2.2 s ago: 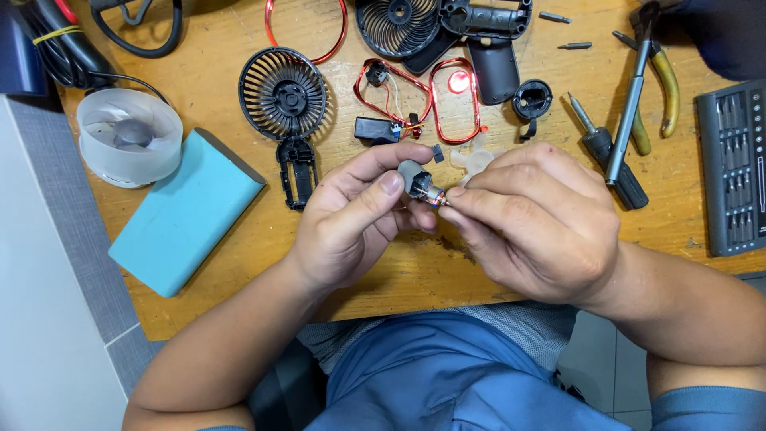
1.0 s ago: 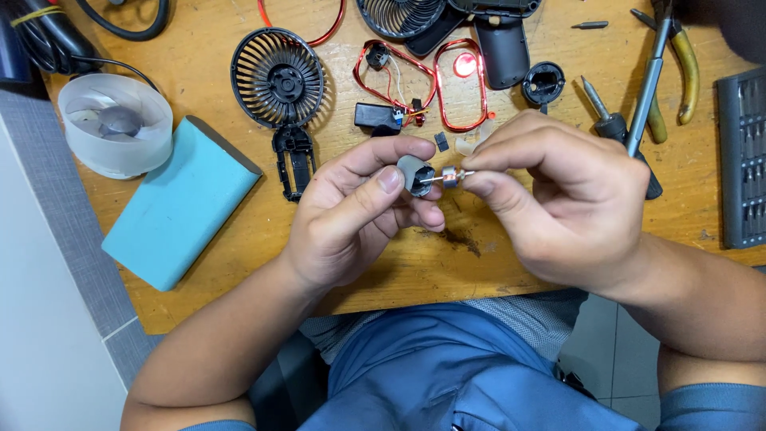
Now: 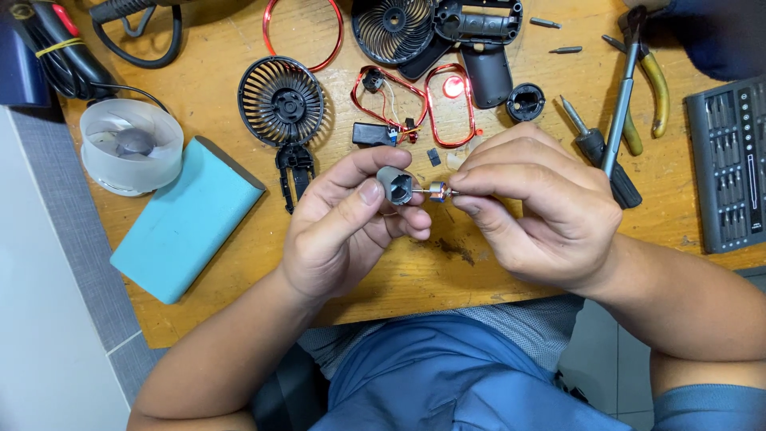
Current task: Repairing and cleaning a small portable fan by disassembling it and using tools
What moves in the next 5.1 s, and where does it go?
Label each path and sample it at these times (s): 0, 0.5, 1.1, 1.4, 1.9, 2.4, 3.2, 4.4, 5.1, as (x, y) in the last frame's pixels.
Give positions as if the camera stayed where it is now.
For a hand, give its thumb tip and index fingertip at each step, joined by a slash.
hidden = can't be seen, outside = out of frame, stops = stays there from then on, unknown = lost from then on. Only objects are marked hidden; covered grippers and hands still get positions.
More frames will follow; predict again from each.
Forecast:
small grey metal motor housing: (395, 184) (405, 193) (413, 195) (415, 198) (416, 199) (416, 199) (418, 201) (421, 198) (420, 217)
copper-wound motor rotor with shaft: (439, 192) (443, 203) (430, 207) (432, 207) (432, 208) (435, 207) (436, 207) hidden hidden
left hand: (376, 192)/(403, 159) (389, 199)/(417, 166) (396, 204)/(422, 172) (397, 205)/(423, 173) (399, 207)/(424, 177) (400, 207)/(425, 177) (404, 212)/(427, 178) (429, 214)/(415, 183) (437, 228)/(420, 191)
right hand: (456, 195)/(458, 180) (462, 211)/(462, 196) (445, 224)/(443, 206) (448, 229)/(444, 209) (451, 229)/(443, 209) (454, 229)/(445, 212) (454, 232)/(443, 210) (447, 189)/(447, 184) (439, 206)/(432, 198)

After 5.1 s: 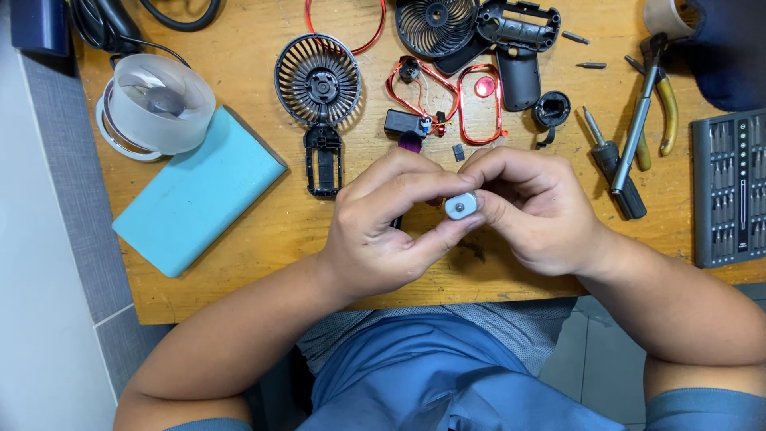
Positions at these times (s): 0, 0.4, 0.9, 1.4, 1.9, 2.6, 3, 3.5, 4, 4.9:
small grey metal motor housing: (461, 206) (466, 221) (470, 229) (470, 228) (461, 186) (455, 175) (455, 177) (427, 154) (433, 161) (448, 166)
copper-wound motor rotor with shaft: hidden hidden hidden hidden hidden (472, 183) (471, 183) (482, 179) (491, 164) (479, 179)
left hand: (475, 219)/(466, 180) (477, 228)/(473, 198) (477, 235)/(478, 208) (478, 234)/(479, 206) (464, 207)/(465, 165) (445, 188)/(437, 166) (443, 185)/(439, 164) (410, 154)/(432, 126) (418, 160)/(442, 134) (434, 174)/(448, 142)
right hand: (470, 200)/(460, 193) (480, 214)/(469, 202) (484, 220)/(470, 220) (484, 217)/(469, 218) (486, 199)/(481, 187) (467, 197)/(489, 174) (470, 191)/(483, 183) (494, 189)/(509, 183) (504, 161)/(504, 141) (487, 188)/(483, 163)

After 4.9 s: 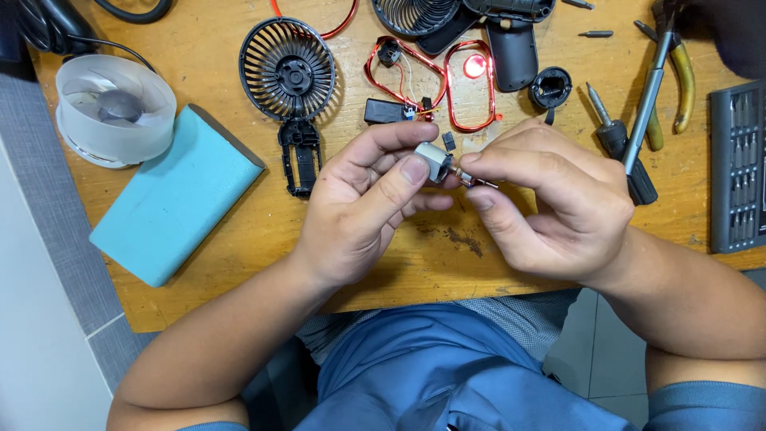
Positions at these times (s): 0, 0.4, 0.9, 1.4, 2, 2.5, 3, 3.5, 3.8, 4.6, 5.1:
small grey metal motor housing: (432, 162) (434, 162) (437, 171) (439, 175) (442, 174) (445, 170) (456, 216) (447, 234) (445, 190) (434, 167) (406, 136)
copper-wound motor rotor with shaft: (464, 177) (451, 174) (462, 181) (461, 180) (460, 179) (466, 169) (470, 174) (474, 179) (476, 182) (454, 173) (500, 146)
left hand: (416, 171)/(432, 134) (415, 169)/(438, 136) (420, 175)/(443, 145) (424, 179)/(445, 148) (426, 181)/(445, 147) (444, 200)/(432, 152) (455, 231)/(448, 204) (453, 238)/(447, 210) (452, 212)/(440, 171) (434, 190)/(431, 142) (397, 152)/(406, 117)
right hand: (474, 186)/(468, 158) (461, 190)/(466, 168) (477, 194)/(475, 178) (469, 190)/(471, 182) (471, 191)/(470, 178) (470, 176)/(476, 163) (472, 200)/(466, 190) (470, 216)/(467, 204) (480, 191)/(478, 177) (458, 182)/(465, 162) (524, 153)/(533, 145)

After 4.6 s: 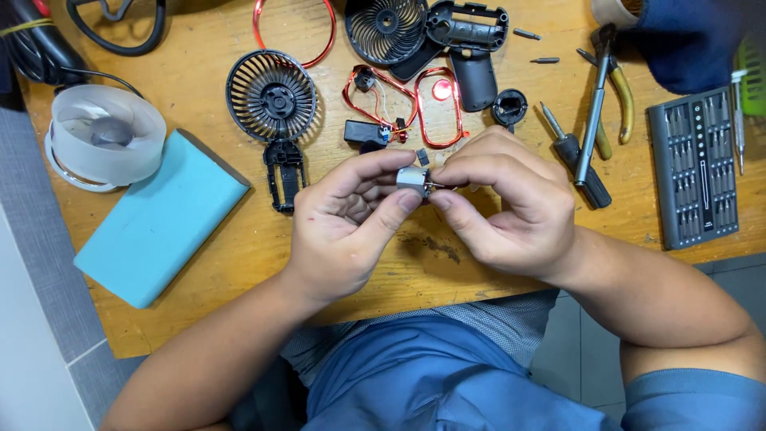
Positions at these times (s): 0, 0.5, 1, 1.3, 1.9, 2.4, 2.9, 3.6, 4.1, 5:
small grey metal motor housing: (413, 181) (386, 154) (408, 187) (419, 189) (409, 180) stops
copper-wound motor rotor with shaft: (430, 184) (468, 159) (462, 157) (494, 111) (419, 162) (372, 139) (337, 117) (384, 146) (374, 140) (414, 170)
makeup brush with pink bristles and black handle: (351, 180) (351, 180) (351, 180) (351, 180) (351, 180) (351, 180) (348, 212) (475, 142) (523, 188) (480, 161)
left hand: (414, 201)/(409, 158) (378, 168)/(385, 137) (410, 195)/(429, 173) (422, 194)/(423, 179) (401, 171)/(404, 169) (357, 148)/(357, 152) (316, 135)/(318, 134) (371, 159)/(371, 172) (361, 153)/(360, 158) (397, 183)/(395, 172)
right hand: (433, 192)/(439, 174) (489, 164)/(496, 157) (485, 148)/(484, 144) (514, 108)/(517, 101) (450, 148)/(449, 123) (621, 112)/(624, 96) (369, 246)/(361, 243) (488, 152)/(516, 125) (518, 174)/(522, 169) (440, 162)/(439, 165)

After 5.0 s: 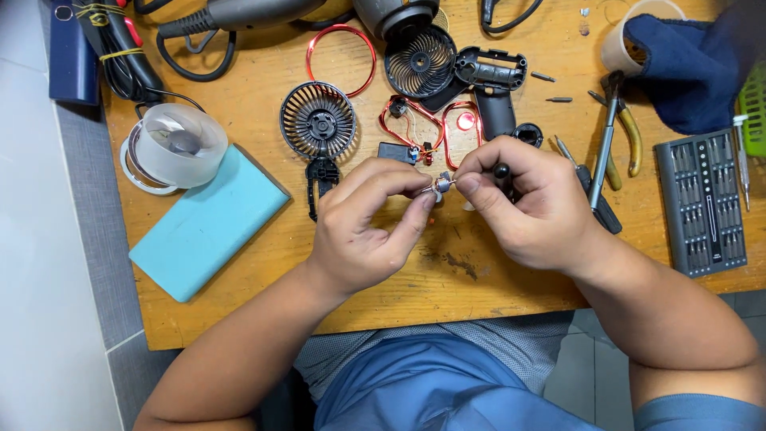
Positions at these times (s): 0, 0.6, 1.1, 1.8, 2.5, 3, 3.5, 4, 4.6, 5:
copper-wound motor rotor with shaft: (443, 183) (415, 162) (410, 163) (423, 168) (439, 195) (443, 210) (415, 189) (423, 192) stops
makeup brush with pink bristles and black handle: (503, 176) (485, 188) (479, 200) (499, 142) (462, 174) (476, 183) (526, 192) (497, 213) (506, 204) (529, 197)
left hand: (429, 192)/(427, 183) (401, 167)/(403, 171) (392, 166)/(397, 172) (410, 180)/(411, 184) (426, 200)/(436, 180) (434, 224)/(454, 195) (426, 214)/(414, 166) (433, 217)/(419, 169) (437, 209)/(420, 164) (439, 213)/(420, 165)
right hand: (465, 178)/(464, 182) (492, 214)/(478, 175) (486, 230)/(480, 186) (463, 181)/(482, 168) (446, 206)/(450, 198) (449, 226)/(465, 209) (549, 207)/(521, 174) (508, 226)/(486, 198) (516, 210)/(496, 188) (544, 221)/(515, 183)

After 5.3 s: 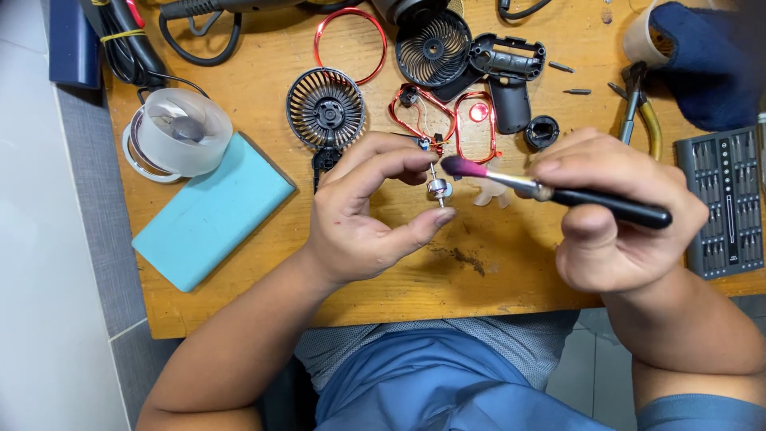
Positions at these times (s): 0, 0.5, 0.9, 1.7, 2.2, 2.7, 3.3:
copper-wound motor rotor with shaft: (438, 188) (432, 180) (442, 191) (447, 204) (439, 184) (447, 192) (452, 201)
makeup brush with pink bristles and black handle: (553, 193) (515, 192) (540, 192) (533, 199) (530, 212) (567, 188) (564, 169)
left hand: (449, 211)/(432, 159) (445, 202)/(428, 157) (453, 217)/(434, 164) (459, 218)/(436, 166) (457, 216)/(437, 166) (459, 214)/(437, 167) (466, 214)/(442, 177)
right hand: (561, 216)/(531, 175) (515, 196)/(496, 179) (549, 209)/(522, 177) (553, 205)/(523, 175) (556, 216)/(527, 190) (574, 181)/(543, 171) (559, 149)/(542, 157)

